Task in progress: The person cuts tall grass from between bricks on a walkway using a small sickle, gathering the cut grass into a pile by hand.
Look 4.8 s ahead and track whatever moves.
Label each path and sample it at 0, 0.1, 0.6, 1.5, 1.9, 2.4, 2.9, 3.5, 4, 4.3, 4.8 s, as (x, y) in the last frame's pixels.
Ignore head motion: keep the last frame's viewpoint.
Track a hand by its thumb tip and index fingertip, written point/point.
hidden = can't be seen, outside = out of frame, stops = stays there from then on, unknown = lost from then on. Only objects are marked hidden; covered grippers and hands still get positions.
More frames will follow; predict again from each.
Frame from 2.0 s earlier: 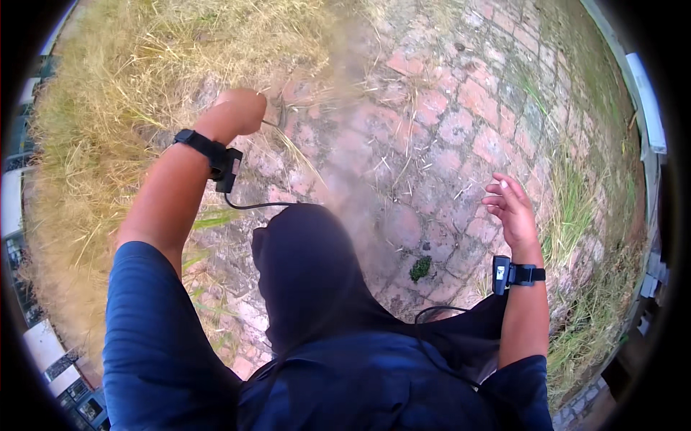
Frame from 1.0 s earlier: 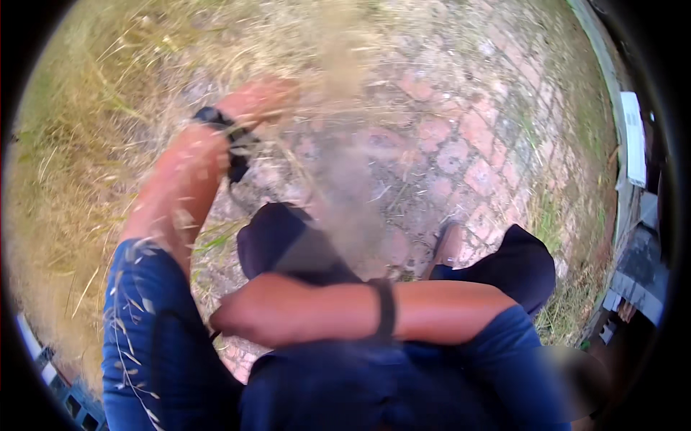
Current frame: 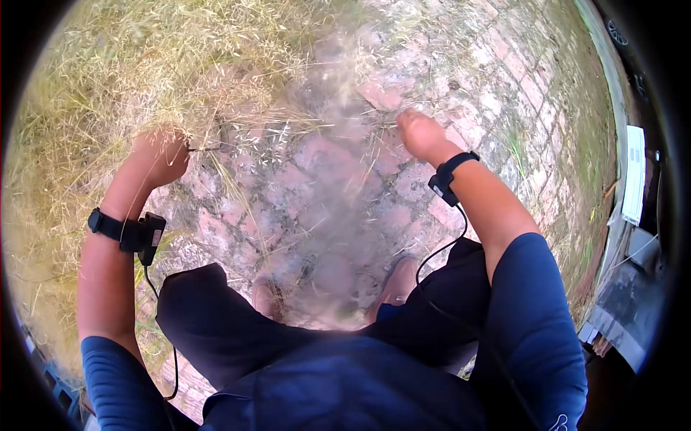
bunch of dry grass stalks: (378, 108) (378, 108) (378, 125) (365, 123) (369, 125) (372, 116) (378, 104) (373, 103) (373, 114) (365, 130) (359, 133)
right hand: (405, 133)/(403, 126) (406, 129)/(406, 125) (390, 149)/(395, 150) (381, 120)/(388, 138) (377, 129)/(387, 139) (391, 132)/(396, 134) (393, 121)/(397, 121) (382, 99)/(380, 102) (385, 121)/(399, 127) (375, 141)/(390, 140) (383, 147)/(393, 143)

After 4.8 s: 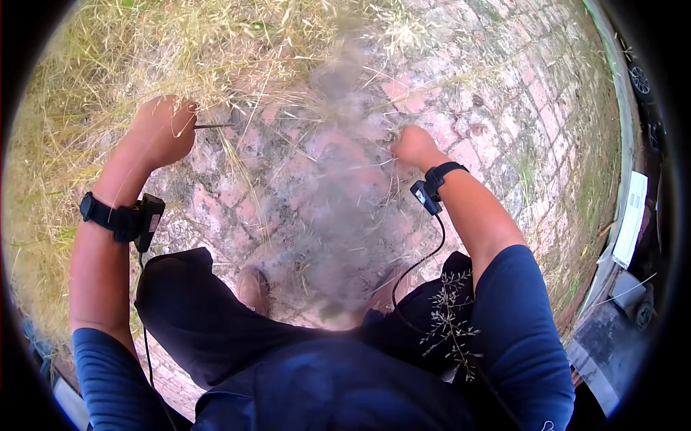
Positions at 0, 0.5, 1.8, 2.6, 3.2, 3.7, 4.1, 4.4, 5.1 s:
bunch of dry grass stalks: (390, 133) (391, 131) (387, 136) (309, 117) (340, 112) (334, 114) (332, 113) (332, 115) (386, 116)
left hand: (183, 126)/(181, 123) (184, 127)/(180, 124) (183, 123)/(180, 126) (180, 131)/(183, 129) (174, 139)/(177, 136) (177, 133)/(181, 133) (180, 130)/(177, 130) stops
right hand: (394, 150)/(405, 148) (398, 145)/(406, 142) (394, 145)/(402, 142) (314, 133)/(307, 126) (349, 118)/(348, 111) (341, 124)/(348, 124) (336, 125)/(345, 126) (335, 125)/(344, 127) (389, 123)/(402, 124)

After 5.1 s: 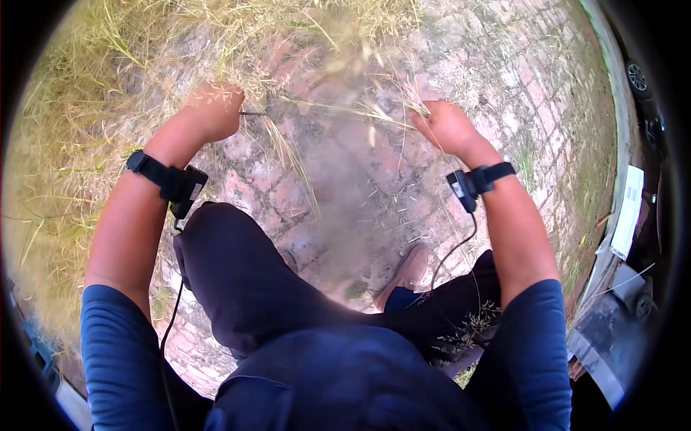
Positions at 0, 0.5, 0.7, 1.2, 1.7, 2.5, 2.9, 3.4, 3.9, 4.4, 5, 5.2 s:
small sickle: (250, 113) (243, 113) (238, 113) (231, 107) (234, 102) (231, 101) stops
bunch of dry grass stalks: (412, 111) (606, 228) (615, 310) hidden hidden hidden hidden hidden hidden hidden hidden hidden
bunch of green and dry seeded grass: hidden hidden hidden hidden (369, 51) (369, 51) (369, 74) (341, 78) (352, 85) (325, 66) (345, 63) (345, 61)
left hand: (228, 110)/(230, 109) (221, 108)/(225, 108) (214, 111)/(217, 110) (204, 110)/(209, 107) (205, 109)/(208, 108) (203, 112)/(208, 110) (199, 112)/(204, 111) stops
right hand: (416, 117)/(425, 118) (609, 232)/(614, 236) (606, 318)/(616, 315) (596, 278)/(601, 271) (419, 125)/(419, 109) (383, 90)/(386, 87) (384, 90)/(390, 89) (358, 102)/(360, 98) (364, 101)/(372, 102) (336, 91)/(330, 86) (353, 74)/(367, 66) (346, 75)/(362, 67)

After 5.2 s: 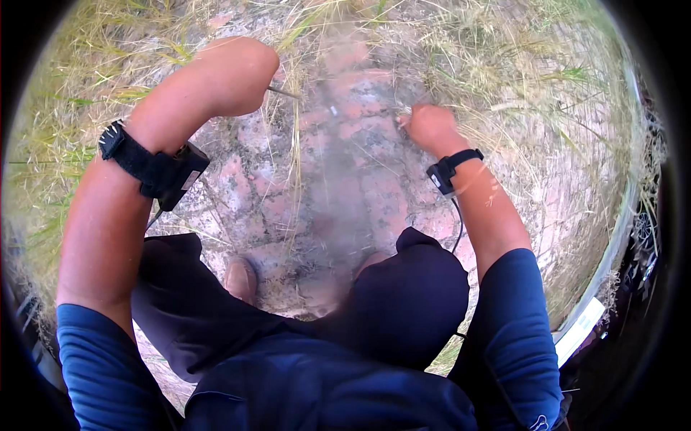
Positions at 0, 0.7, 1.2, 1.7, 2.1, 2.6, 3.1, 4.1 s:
small sickle: (282, 92) (291, 93) (267, 92) (261, 97) (271, 96) stops
bunch of green and dry seeded grass: (413, 111) (411, 119) (402, 122) (384, 127) (398, 95) (398, 91) (399, 109) (440, 104)
left hand: (245, 85)/(247, 82) (250, 88)/(251, 86) (242, 89)/(241, 85) (237, 95)/(234, 93) (243, 91)/(239, 90) (248, 92)/(245, 89) (247, 96)/(244, 92) (245, 98)/(242, 94)
right hand: (402, 120)/(419, 119) (392, 136)/(398, 139) (390, 139)/(394, 137) (370, 152)/(367, 144) (381, 100)/(388, 93) (381, 95)/(383, 93) (386, 125)/(390, 121) (443, 119)/(446, 109)

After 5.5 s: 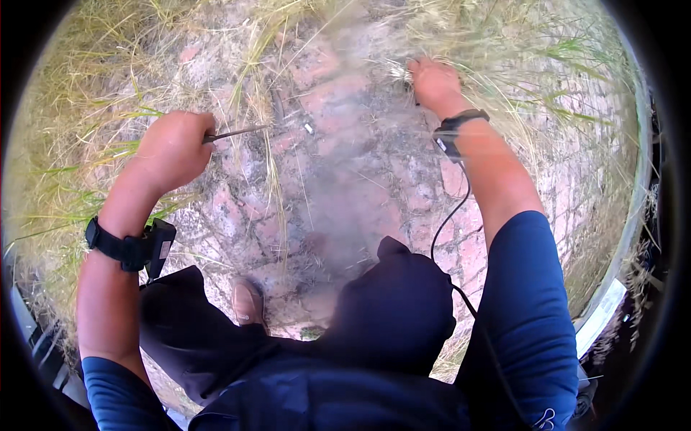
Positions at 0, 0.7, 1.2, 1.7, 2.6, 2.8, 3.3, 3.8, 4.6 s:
small sickle: (228, 135) (240, 132) (241, 130) (234, 133) (231, 133) (227, 135) (241, 133) (237, 132) (243, 129)
bunch of green and dry seeded grass: (408, 71) (414, 76) (414, 118) (433, 90) (436, 85) (439, 85) (385, 127) (456, 83) (451, 110)
right hand: (419, 75)/(414, 68) (412, 98)/(412, 97) (418, 140)/(418, 124) (441, 104)/(440, 100) (437, 99)/(444, 93) (438, 96)/(447, 92) (397, 129)/(398, 123) (464, 89)/(463, 84) (454, 128)/(455, 116)

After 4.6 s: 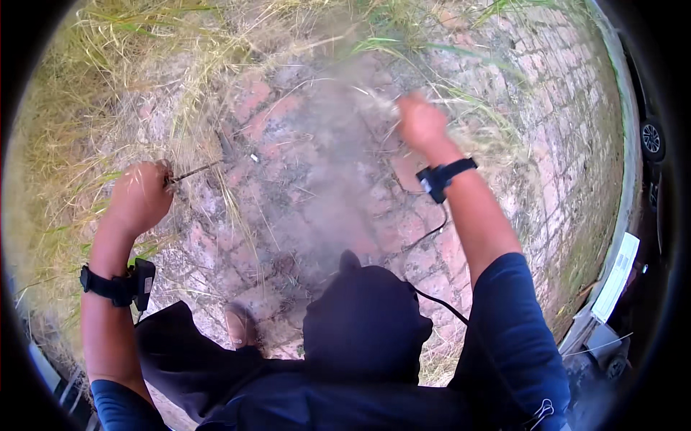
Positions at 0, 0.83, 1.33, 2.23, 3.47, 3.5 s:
bunch of green and dry seeded grass: (395, 106) (384, 130) (432, 388) hidden hidden hidden
small tuft of long grass blades: hidden hidden (462, 89) (440, 83) (411, 52) (410, 53)
right hand: (402, 123)/(401, 110) (395, 143)/(398, 139) (443, 389)/(447, 379) (439, 96)/(442, 93) (411, 55)/(419, 63) (410, 56)/(417, 63)

